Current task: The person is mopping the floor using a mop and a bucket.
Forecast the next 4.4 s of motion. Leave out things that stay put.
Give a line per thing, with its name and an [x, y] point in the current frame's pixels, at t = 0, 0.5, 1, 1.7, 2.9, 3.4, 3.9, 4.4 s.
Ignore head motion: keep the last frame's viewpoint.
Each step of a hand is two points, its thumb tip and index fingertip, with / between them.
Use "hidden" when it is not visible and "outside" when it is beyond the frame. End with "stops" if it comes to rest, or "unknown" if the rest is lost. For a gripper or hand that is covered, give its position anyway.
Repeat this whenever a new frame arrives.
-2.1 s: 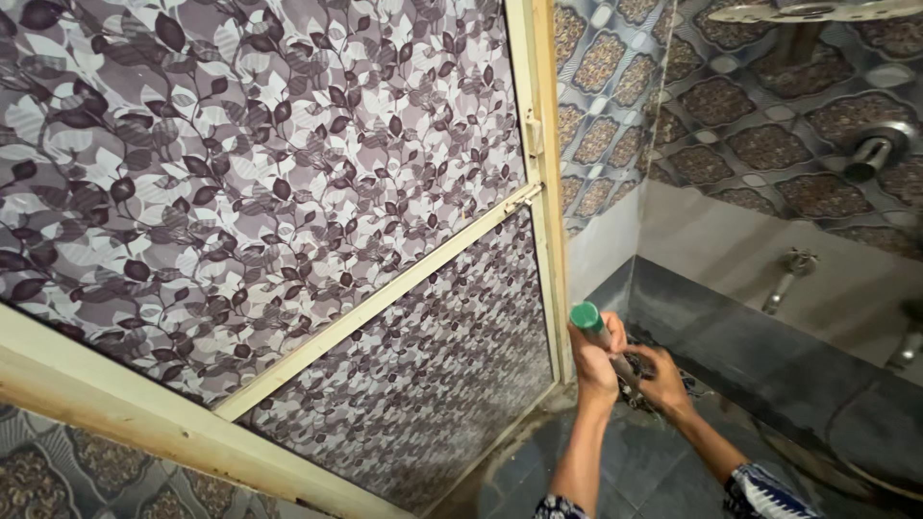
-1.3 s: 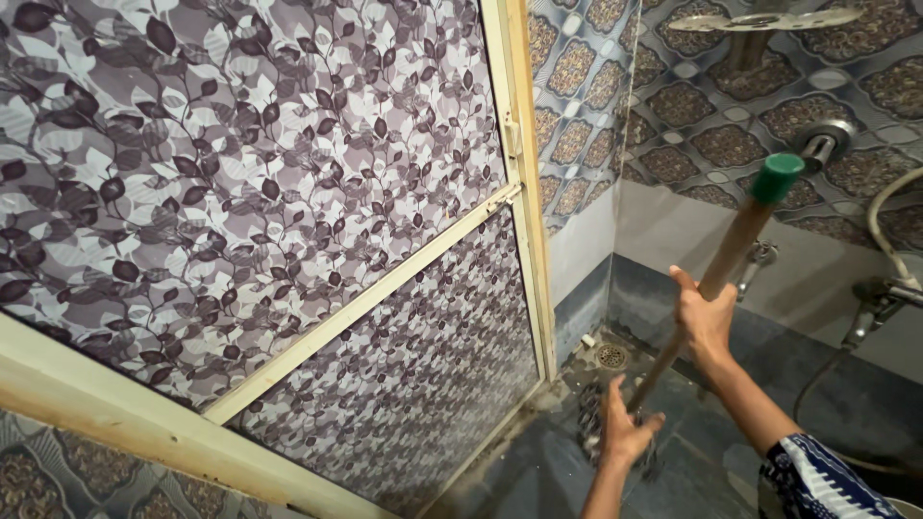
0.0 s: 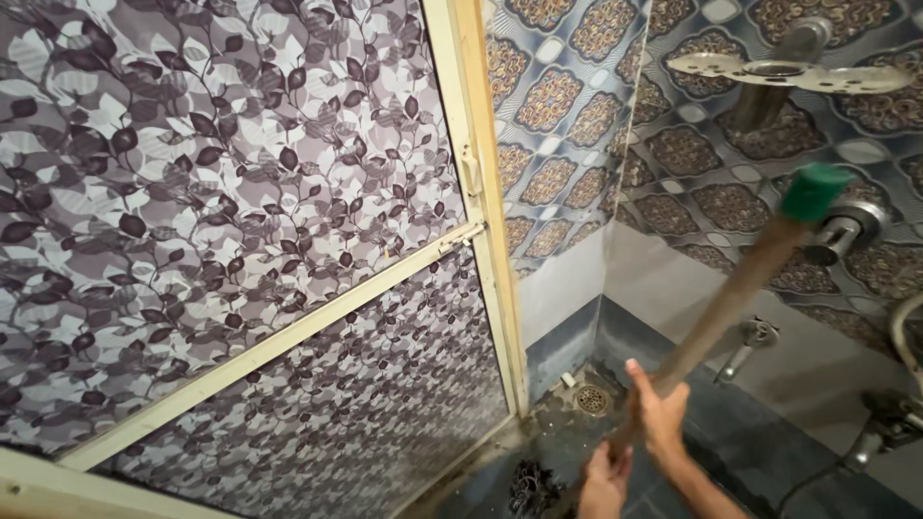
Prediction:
string mop with wooden handle and green cap: [671, 375] [669, 420] [646, 409] [616, 465] [661, 404] [606, 427] [603, 405] [628, 378]
left hand: [596, 424]/[604, 425] [665, 399]/[676, 406] [613, 455]/[608, 447] [589, 517]/[572, 498] [661, 387]/[667, 378] [577, 424]/[582, 415] [589, 384]/[590, 379] [595, 372]/[611, 363]
right hand: [633, 364]/[641, 391] [684, 397]/[680, 423] [684, 371]/[692, 401] [652, 399]/[662, 414] [818, 305]/[830, 351] [698, 281]/[709, 320] [724, 283]/[748, 327] [701, 253]/[732, 283]

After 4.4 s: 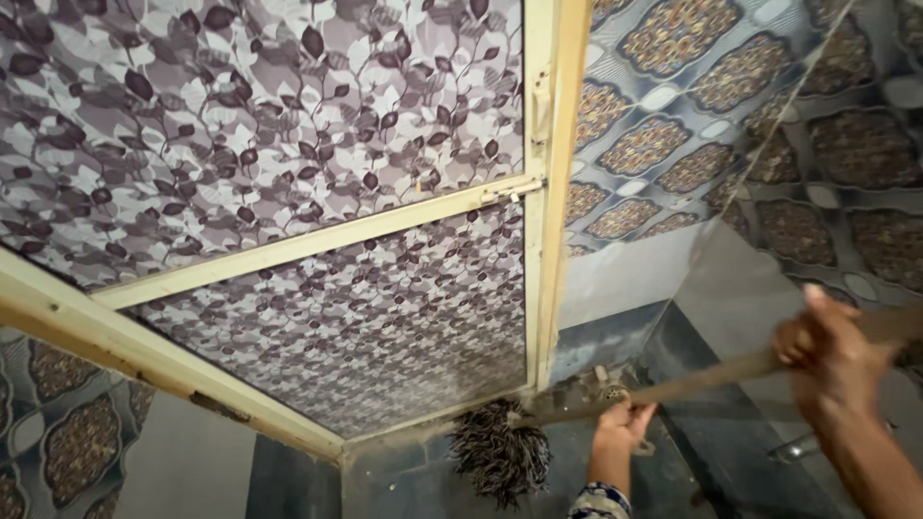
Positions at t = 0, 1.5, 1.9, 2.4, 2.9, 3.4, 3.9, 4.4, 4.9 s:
string mop with wooden handle and green cap: [656, 394] [662, 390] [600, 409] [552, 414] [645, 445] [585, 465] [653, 421] [588, 431] [651, 422]
left hand: [622, 372]/[642, 369] [650, 410]/[638, 383] [611, 421]/[604, 385] [532, 437]/[532, 406] [670, 455]/[659, 430] [579, 503]/[550, 464] [669, 437]/[654, 409] [585, 461]/[565, 432] [710, 450]/[673, 400]
right hand: [806, 293]/[831, 340] [697, 333]/[706, 361] [635, 352]/[638, 381] [569, 372]/[576, 399] [787, 366]/[778, 416] [672, 403]/[670, 444] [784, 337]/[771, 383] [667, 368]/[668, 410] [791, 325]/[795, 381]

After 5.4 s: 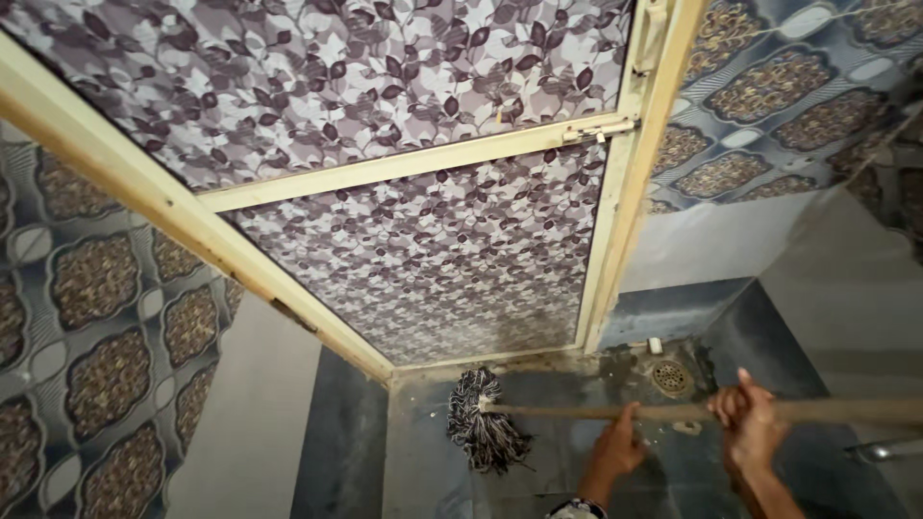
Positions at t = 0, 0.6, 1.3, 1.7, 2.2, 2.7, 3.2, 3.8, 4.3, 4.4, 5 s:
string mop with wooden handle and green cap: [635, 412] [645, 403] outside outside outside outside outside [580, 499] outside outside outside
left hand: [646, 445]/[637, 402] [639, 390]/[631, 381] [734, 518]/[729, 497] outside [628, 506]/outside outside outside outside outside outside outside
right hand: [748, 374]/[754, 414] [706, 381]/[703, 419] outside outside outside outside outside outside outside outside outside

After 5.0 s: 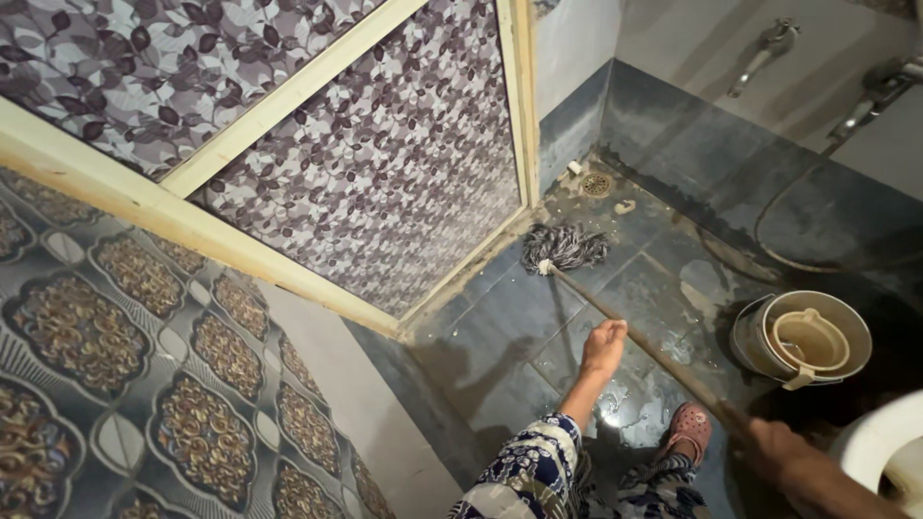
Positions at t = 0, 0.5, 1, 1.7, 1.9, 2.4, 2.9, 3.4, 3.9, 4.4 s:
string mop with wooden handle and green cap: [635, 336] [604, 318] [607, 336] [645, 346] [618, 352] [628, 386] [607, 333] [641, 349] [626, 322] [611, 323]
left hand: [625, 324]/[624, 321] [578, 332]/[580, 331] [579, 352]/[584, 351] [595, 362]/[599, 359] [594, 369]/[600, 365] [561, 391]/[568, 385] [570, 388]/[577, 383] [521, 411]/[526, 406] [543, 405]/[552, 396] [534, 409]/[541, 403]
right hand: [730, 445]/[712, 391] [687, 400]/[670, 378] [753, 432]/[715, 386] [835, 385]/[795, 389] [728, 407]/[712, 377] [828, 429]/[774, 404] [697, 337]/[704, 334] [815, 363]/[771, 332] [724, 309]/[686, 293] [741, 309]/[703, 293]

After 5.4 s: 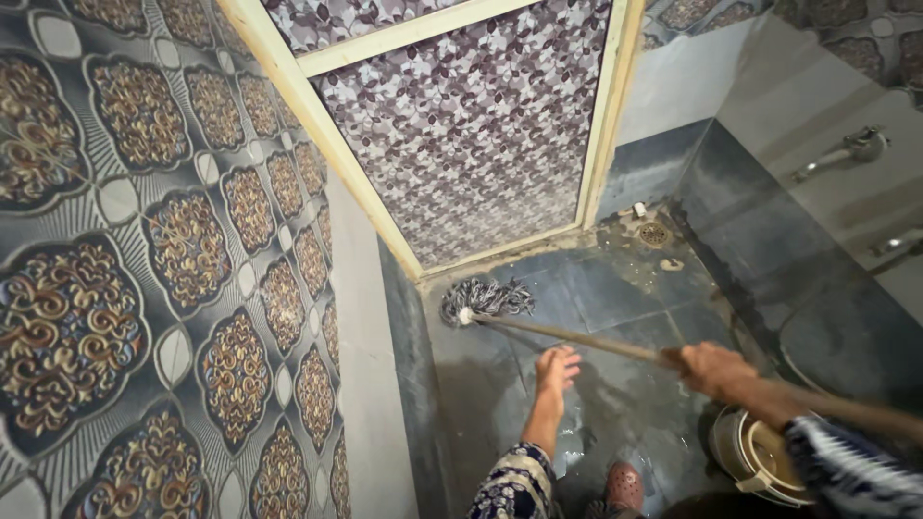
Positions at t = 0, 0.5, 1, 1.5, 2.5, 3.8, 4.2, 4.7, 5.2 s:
string mop with wooden handle and green cap: [606, 345] [611, 341] [629, 278] [657, 239] [634, 207] [624, 176] [674, 139] [638, 174] [621, 216]
left hand: [564, 346]/[570, 347] [599, 358]/[588, 343] [633, 306]/[605, 279] [654, 256]/[623, 231] [611, 245]/[601, 235] [599, 213]/[592, 200] [666, 166]/[649, 158] [616, 205]/[610, 200] [601, 251]/[585, 242]
right hand: [683, 376]/[679, 360] [818, 418]/[756, 354] [779, 295]/[776, 279] [755, 196]/[759, 218] [708, 107]/[738, 133] [676, 78]/[700, 104] [766, 6]/[792, 42] [687, 83]/[710, 102] [666, 134]/[689, 156]

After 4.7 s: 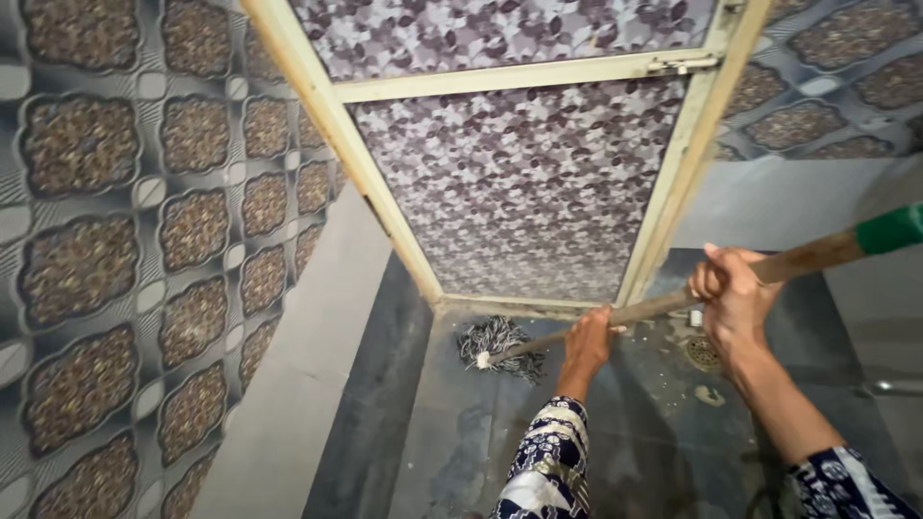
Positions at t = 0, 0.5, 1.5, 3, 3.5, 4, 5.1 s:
string mop with wooden handle and green cap: [635, 311] [599, 348] [622, 339] [629, 296] [575, 300] [726, 307] [600, 316]
left hand: [612, 324]/[610, 313] [578, 363]/[567, 345] [613, 346]/[611, 334] [612, 315]/[611, 296] [550, 324]/[545, 312] [703, 323]/[716, 303] [577, 338]/[573, 328]
right hand: [714, 248]/[731, 285] [666, 296]/[681, 334] [732, 270]/[745, 306] [710, 211]/[733, 243] [605, 237]/[628, 268] [863, 219]/[887, 273] [665, 243]/[683, 277]

